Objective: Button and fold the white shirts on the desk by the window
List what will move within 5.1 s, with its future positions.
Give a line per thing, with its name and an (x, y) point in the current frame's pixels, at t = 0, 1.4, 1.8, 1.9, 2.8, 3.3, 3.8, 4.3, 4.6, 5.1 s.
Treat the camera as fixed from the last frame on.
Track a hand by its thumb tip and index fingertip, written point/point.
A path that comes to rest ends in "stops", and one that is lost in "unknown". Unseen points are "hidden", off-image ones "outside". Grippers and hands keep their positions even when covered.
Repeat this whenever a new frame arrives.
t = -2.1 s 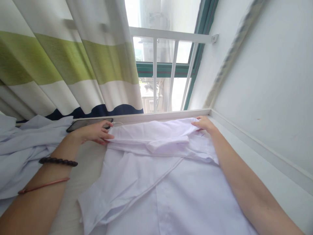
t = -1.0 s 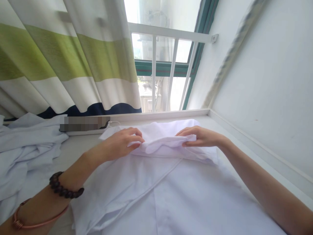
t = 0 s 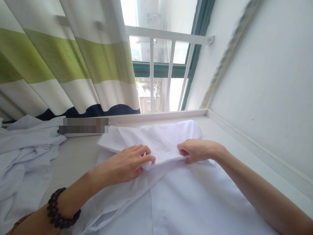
white short-sleeved button-up shirt: (159, 181) (159, 181) (153, 183) (153, 183) (155, 181) (155, 182) (153, 183) (153, 184) (155, 182) (156, 183)
left hand: (140, 166)/(151, 165) (129, 150)/(121, 136) (103, 135)/(95, 142) (105, 135)/(94, 145) (107, 134)/(107, 138) (118, 154)/(120, 144) (139, 155)/(145, 158) (145, 168)/(150, 164) (145, 141)/(146, 133) (130, 150)/(127, 138)
right hand: (190, 162)/(188, 157) (173, 130)/(176, 125) (181, 123)/(187, 124) (181, 124)/(187, 127) (184, 121)/(185, 121) (177, 130)/(177, 124) (188, 150)/(181, 151) (189, 155)/(183, 158) (169, 135)/(169, 128) (179, 131)/(182, 125)

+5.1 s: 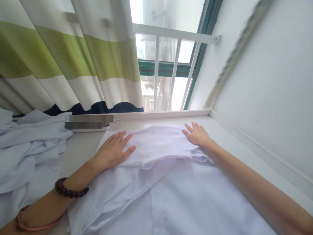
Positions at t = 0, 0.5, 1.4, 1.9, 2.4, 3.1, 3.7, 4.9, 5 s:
white short-sleeved button-up shirt: (159, 181) (160, 182) (160, 182) (160, 181) (160, 182) (161, 180) (161, 179) (165, 172) (166, 170)
left hand: (134, 147)/(131, 136) (154, 167)/(153, 148) (134, 139)/(133, 131) (114, 132)/(102, 140) (109, 125)/(112, 130) (110, 135)/(111, 134) (151, 139)/(151, 131) (145, 138)/(149, 133) (137, 144)/(144, 140)
right hand: (182, 130)/(185, 124) (167, 152)/(169, 140) (181, 127)/(184, 123) (190, 126)/(193, 131) (188, 122)/(187, 126) (190, 127)/(192, 122) (165, 134)/(164, 127) (188, 130)/(183, 122) (195, 137)/(185, 134)

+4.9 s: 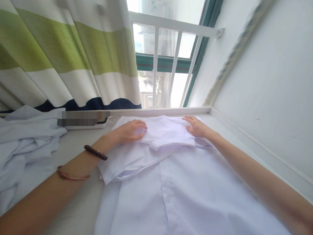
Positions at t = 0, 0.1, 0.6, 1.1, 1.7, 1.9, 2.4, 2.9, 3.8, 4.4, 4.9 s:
left hand: (144, 134)/(147, 130) (135, 141)/(142, 136) (130, 130)/(133, 131) (126, 132)/(128, 132) (154, 149)/(160, 150) (155, 164)/(163, 165) (150, 128)/(149, 123) (137, 122)/(137, 123) (124, 123)/(120, 124) (123, 123)/(121, 118) (123, 124)/(122, 120)
right hand: (187, 126)/(182, 118) (194, 133)/(185, 130) (199, 133)/(194, 134) (211, 128)/(206, 129) (202, 146)/(192, 147) (206, 155)/(194, 158) (182, 123)/(183, 118) (194, 121)/(193, 119) unknown

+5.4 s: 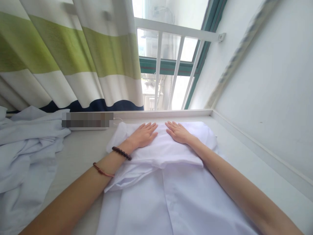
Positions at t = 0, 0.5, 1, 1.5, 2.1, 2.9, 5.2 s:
white short-sleeved button-up shirt: (164, 172) (165, 172) (154, 161) (152, 157) (154, 167) (154, 167) (153, 172)
left hand: (158, 133)/(159, 125) (138, 130)/(140, 125) unknown
right hand: (167, 130)/(165, 123) (192, 125)/(190, 122) (191, 110)/(189, 109) (175, 117)/(174, 111) (169, 147)/(165, 136) outside/(177, 226) outside

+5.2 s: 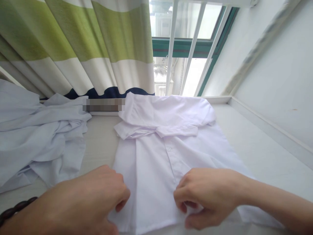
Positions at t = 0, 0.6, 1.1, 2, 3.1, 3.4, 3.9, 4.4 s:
left hand: outside/(112, 219) (162, 219)/(161, 224) (169, 218)/(166, 226) (158, 221)/(163, 197) (161, 207)/(164, 203) (162, 214)/(169, 206) (163, 210)/(172, 204) (152, 200)/(176, 191)
right hand: (194, 226)/(189, 217) (205, 215)/(207, 216) (195, 212)/(197, 211) (188, 220)/(183, 216) (176, 197)/(182, 197) (179, 197)/(185, 196) (183, 198)/(186, 197) (185, 213)/(189, 197)

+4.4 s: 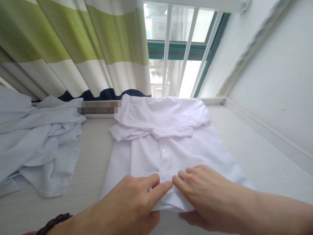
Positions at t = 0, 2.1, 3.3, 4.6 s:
white short-sleeved button-up shirt: (164, 153) (163, 121) (167, 137) (144, 140)
left hand: (146, 203)/(171, 193) (97, 100)/(99, 101) (146, 162)/(150, 149) (123, 130)/(115, 122)
right hand: (179, 215)/(184, 198) (219, 102)/(210, 106) (177, 138)/(174, 132) (157, 128)/(156, 120)

